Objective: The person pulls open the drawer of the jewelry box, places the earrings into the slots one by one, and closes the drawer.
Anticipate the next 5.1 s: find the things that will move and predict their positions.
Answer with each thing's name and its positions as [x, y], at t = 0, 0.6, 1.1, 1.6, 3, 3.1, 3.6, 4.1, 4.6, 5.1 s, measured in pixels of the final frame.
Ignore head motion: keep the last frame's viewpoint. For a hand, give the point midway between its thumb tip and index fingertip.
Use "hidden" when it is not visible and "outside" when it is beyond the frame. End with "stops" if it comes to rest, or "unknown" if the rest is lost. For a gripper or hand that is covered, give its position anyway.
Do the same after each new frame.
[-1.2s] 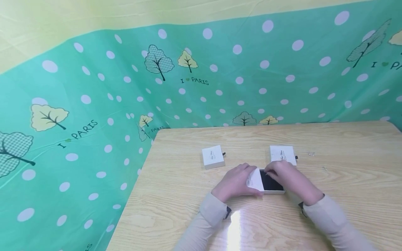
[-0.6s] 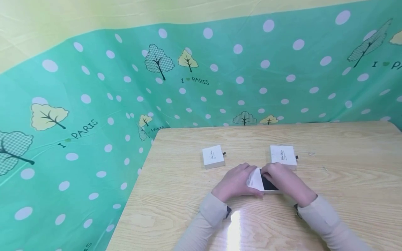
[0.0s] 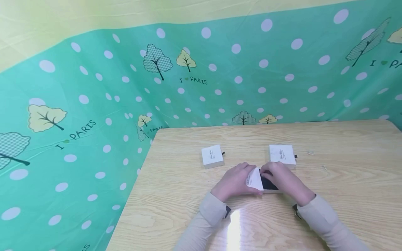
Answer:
right hand: [260, 176] [261, 177] [264, 176] [264, 176] [264, 179] [266, 178] [266, 175] [265, 176] [267, 173] [281, 173]

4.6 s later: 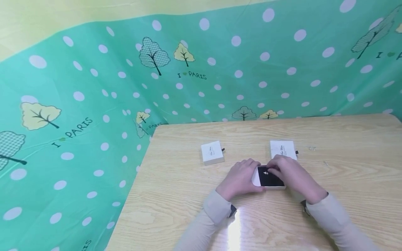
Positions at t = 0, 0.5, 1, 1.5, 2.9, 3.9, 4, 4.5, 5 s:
white jewelry box with drawer: [261, 176] [262, 177] [262, 177] [261, 177] [259, 178] [256, 179] [256, 179] [252, 179] [250, 180]
left hand: [262, 178] [261, 178] [262, 179] [263, 179] [263, 180] [265, 182] [265, 181] [257, 178] [248, 181]
right hand: [268, 170] [282, 170] [283, 179] [281, 180] [273, 181] [260, 184] [260, 183] [258, 174] [253, 181]

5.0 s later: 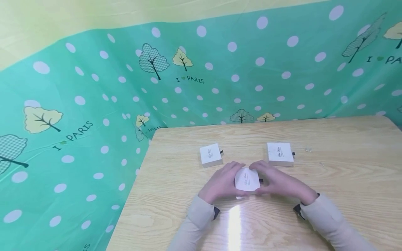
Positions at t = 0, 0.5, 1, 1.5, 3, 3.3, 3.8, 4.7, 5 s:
white jewelry box with drawer: [247, 181] [247, 181] [246, 180] [246, 173] [244, 156] [244, 155] [243, 153] stops
right hand: [251, 182] [251, 182] [251, 180] [251, 174] [249, 157] [249, 158] [249, 158] [262, 151] [270, 149]

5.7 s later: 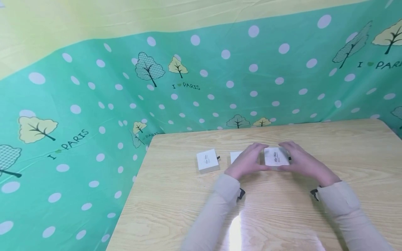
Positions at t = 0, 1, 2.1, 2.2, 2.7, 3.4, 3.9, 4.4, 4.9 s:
white jewelry box with drawer: [276, 158] [277, 157] [276, 155] [276, 155] [276, 157] [275, 162] [273, 168] [270, 175] [267, 179]
left hand: [271, 158] [272, 158] [272, 157] [272, 157] [273, 158] [271, 163] [268, 169] [266, 176] [264, 181]
right hand: [277, 157] [279, 158] [278, 158] [277, 158] [277, 159] [278, 164] [275, 169] [272, 176] [270, 182]

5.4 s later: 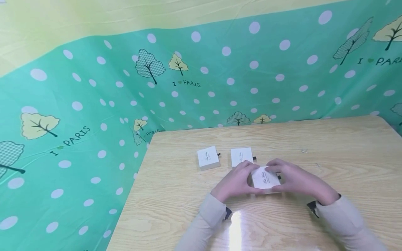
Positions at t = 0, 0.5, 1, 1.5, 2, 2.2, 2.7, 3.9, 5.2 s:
white jewelry box with drawer: [266, 178] [263, 180] [261, 181] [260, 181] [260, 182] [259, 182] [257, 182] [257, 182] [261, 181]
left hand: [262, 181] [259, 182] [257, 183] [256, 183] stops
right hand: [268, 183] [264, 184] [264, 184] [263, 184] [263, 181] [265, 175] [269, 176] [268, 185] [278, 183]

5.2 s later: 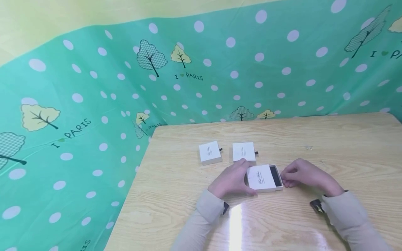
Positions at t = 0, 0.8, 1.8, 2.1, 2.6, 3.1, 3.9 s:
right hand: [281, 181] [285, 181] [293, 180] [293, 180] [294, 180] [295, 178] [300, 154]

